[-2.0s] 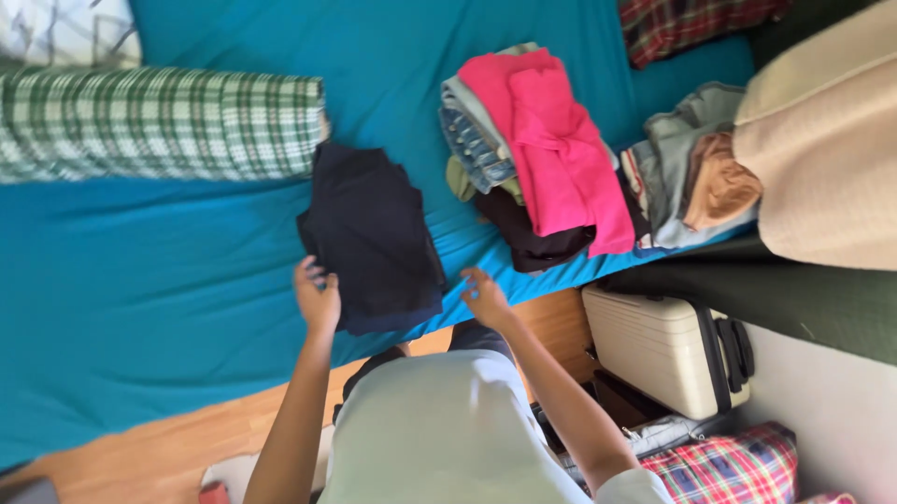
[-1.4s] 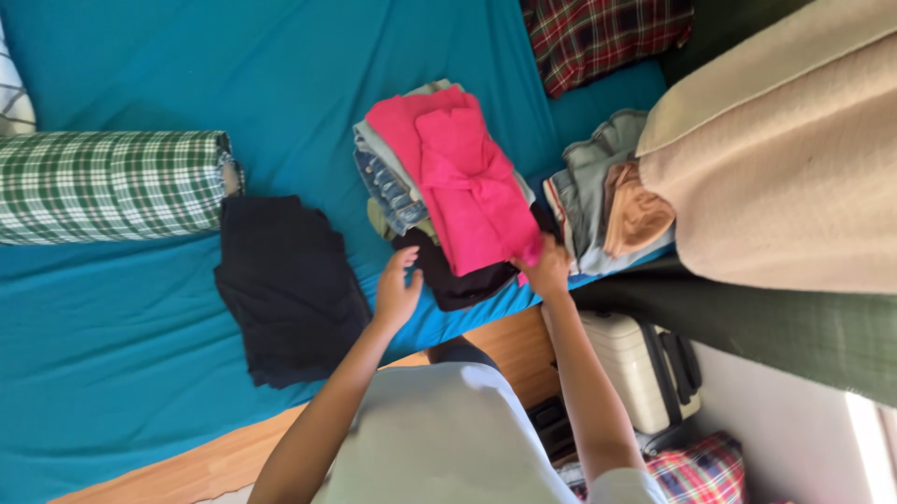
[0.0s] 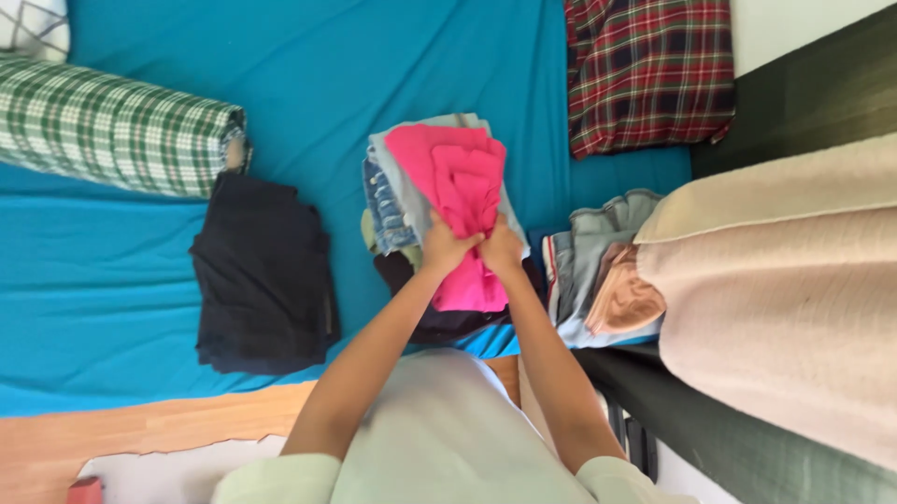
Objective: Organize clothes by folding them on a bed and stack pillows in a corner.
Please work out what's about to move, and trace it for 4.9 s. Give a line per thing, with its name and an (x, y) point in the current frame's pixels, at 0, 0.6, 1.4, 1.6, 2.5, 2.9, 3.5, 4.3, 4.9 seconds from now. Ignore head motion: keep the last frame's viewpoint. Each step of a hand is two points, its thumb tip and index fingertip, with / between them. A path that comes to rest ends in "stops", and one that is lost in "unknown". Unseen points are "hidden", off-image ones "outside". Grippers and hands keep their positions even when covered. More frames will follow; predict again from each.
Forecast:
pink garment: (462, 207) (351, 247) (214, 238) (199, 271) stops
light blue folded jeans: (395, 182) (395, 182) (395, 182) (395, 182) (403, 203) (400, 185) (386, 203) (465, 279) (568, 247)
left hand: (482, 236)/(439, 214) (347, 268)/(342, 225) (211, 248)/(167, 216) (252, 253)/(226, 209) (343, 196)/(324, 180) (336, 195)/(336, 198) (328, 145)/(304, 146) (400, 319)/(412, 285) (478, 260)/(469, 238)
right hand: (476, 234)/(496, 213) (374, 246)/(386, 225) (283, 260)/(317, 228) (318, 240)/(335, 205) (442, 257)/(464, 267) (440, 170)/(441, 157) (411, 275)/(420, 268) (514, 335)/(486, 305) (584, 323)/(590, 324)

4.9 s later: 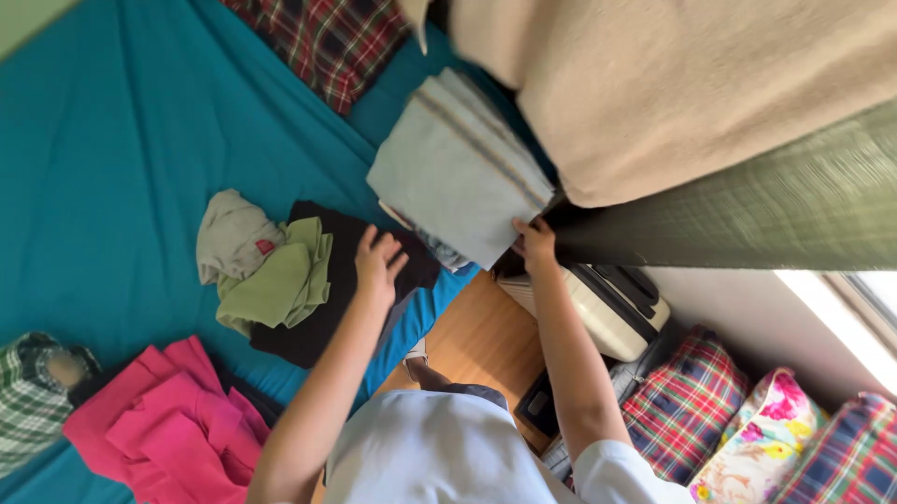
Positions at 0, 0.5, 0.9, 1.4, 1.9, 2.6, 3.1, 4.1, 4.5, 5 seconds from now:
light blue folded jeans: (460, 168) (479, 180) stops
black buttoned garment: (343, 287) (343, 287) (343, 287) (334, 286) (307, 266) (302, 315) (140, 487) (145, 437) (137, 442) (103, 461)
light green garment: (280, 280) (280, 280) (263, 253) (253, 261) stops
left hand: (385, 240)/(369, 229) (319, 311)/(287, 277) (238, 259)/(219, 261) (314, 323)/(310, 318) (370, 326)/(363, 300) (304, 353)/(294, 337) outside/(181, 489) (248, 452)/(247, 447) (209, 478)/(256, 463) (234, 445)/(190, 430)
right hand: (519, 216)/(529, 213) (390, 302)/(344, 280) (375, 247)/(389, 212) (365, 245)/(380, 223) (383, 248)/(393, 234) (357, 290)/(344, 259) (252, 432)/(186, 403) (265, 448)/(279, 429) (266, 444)/(267, 417) (270, 433)/(227, 425)

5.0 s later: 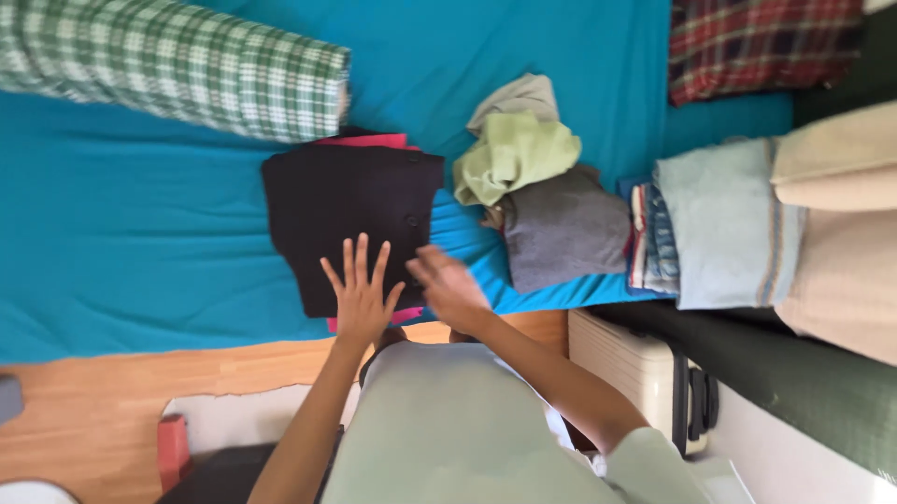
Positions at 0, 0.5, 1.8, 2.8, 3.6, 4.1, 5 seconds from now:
light green garment: (514, 157) (504, 153) (513, 207) (308, 249) (370, 251) stops
light gray V-neck shirt: (519, 98) (519, 98) (519, 98) (519, 98) (466, 130) (458, 236) (297, 225)
left hand: (403, 281)/(385, 243) (407, 289)/(416, 247) (481, 185)/(476, 185) (351, 262)/(333, 219) (364, 243)/(365, 209) (407, 216)/(399, 167) (248, 319)/(229, 309)
right hand: (430, 293)/(411, 261) (519, 175)/(515, 129) (538, 221)/(514, 195) (388, 264)/(379, 248) (478, 180)/(483, 146) (504, 212)/(490, 201) (235, 126)/(211, 74)

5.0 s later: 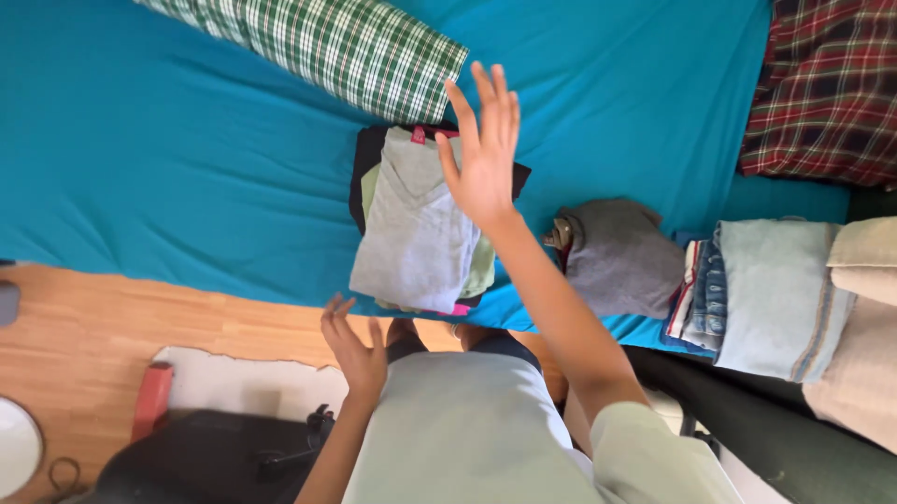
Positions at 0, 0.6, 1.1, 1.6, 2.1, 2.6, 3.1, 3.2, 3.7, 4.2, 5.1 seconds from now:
dark gray shirt: (617, 259) (617, 259) (617, 259) (616, 250) (673, 251) (754, 299) (620, 423) (581, 452) (408, 248) (426, 237) (427, 219)
left hand: (372, 316)/(353, 302) (465, 290)/(448, 234) (547, 326)/(564, 288) (574, 331)/(587, 294) (635, 316)/(647, 274) (655, 296)/(709, 280) (489, 442)/(545, 417) (452, 467)/(513, 436) (416, 277)/(410, 218) (438, 319)/(446, 301) (422, 256)/(411, 212)
right hand: (443, 133)/(451, 81) (477, 213)/(491, 179) (584, 303)/(652, 277) (638, 303)/(632, 303) (682, 287)/(675, 276) (804, 290)/(765, 307) (652, 437)/(643, 399) (635, 448)/(609, 413) (451, 263)/(488, 218) (517, 267)/(513, 265) (585, 258)/(613, 236)

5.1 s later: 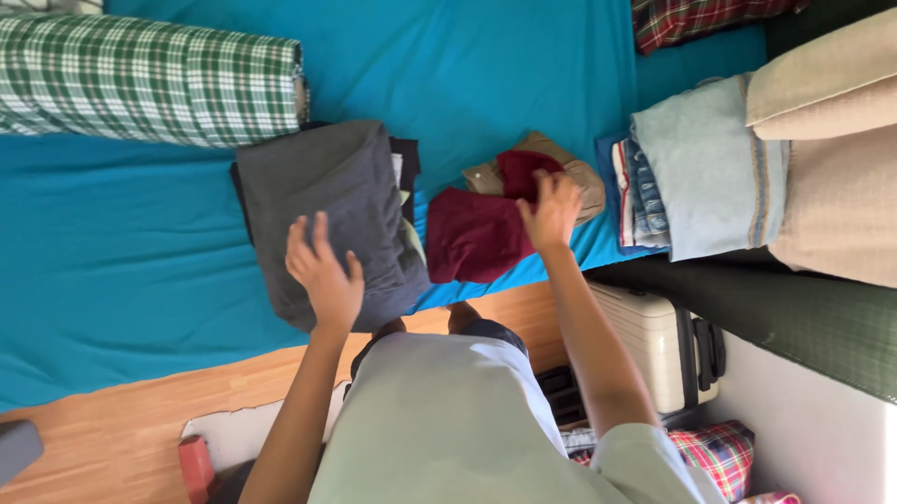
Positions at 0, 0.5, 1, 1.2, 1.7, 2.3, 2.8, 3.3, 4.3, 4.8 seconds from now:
maroon garment: (488, 224) (512, 220) (564, 210) (552, 202) (588, 189) (561, 248) (384, 345) (336, 306) stops
brown folded shorts: (561, 165) (561, 165) (561, 165) (561, 165) (561, 165) (561, 165) (561, 165) (561, 165) (519, 210) (523, 203)
left hand: (349, 254)/(316, 214) (471, 223)/(451, 192) (554, 185)/(556, 170) (547, 174)/(549, 159) (578, 249)/(633, 194) (535, 253)/(535, 225) (320, 321)/(305, 295) (388, 309)/(366, 262) (395, 311)/(368, 268) (351, 283)/(333, 254)
right hand: (518, 201)/(537, 169) (527, 238)/(533, 230) (608, 233)/(615, 229) (594, 216)/(607, 211) (589, 226)/(595, 196) (618, 220)/(604, 199) (414, 275)/(413, 249) (403, 297)/(393, 251) (551, 228)/(544, 227) (546, 214)/(553, 192)

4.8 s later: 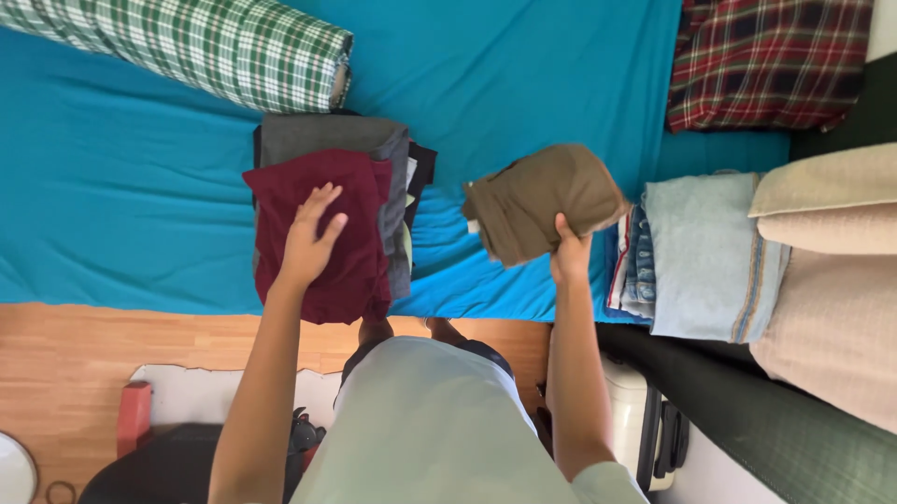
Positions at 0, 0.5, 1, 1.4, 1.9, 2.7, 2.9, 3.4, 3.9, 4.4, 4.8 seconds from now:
black buttoned garment: (423, 164) (423, 164) (423, 164) (406, 196) (454, 234) outside outside outside outside outside hidden
dark gray shirt: (334, 136) (334, 136) (334, 136) (308, 164) (360, 186) outside outside outside outside outside hidden
maroon garment: (325, 234) (325, 234) (325, 234) (230, 186) (290, 209) outside outside outside outside outside hidden
brown folded shorts: (544, 203) (325, 259) (313, 254) (314, 266) (340, 291) outside outside outside outside outside hidden
left hand: (350, 220)/(342, 189) (228, 263)/(239, 239) (278, 238)/(221, 209) (274, 237)/(260, 213) (295, 247)/(309, 241) outside outside outside outside outside outside
right hand: (563, 216)/(577, 199) (382, 235)/(384, 213) (366, 250)/(405, 235) (360, 255)/(391, 236) (399, 289)/(420, 287) outside outside outside outside outside outside

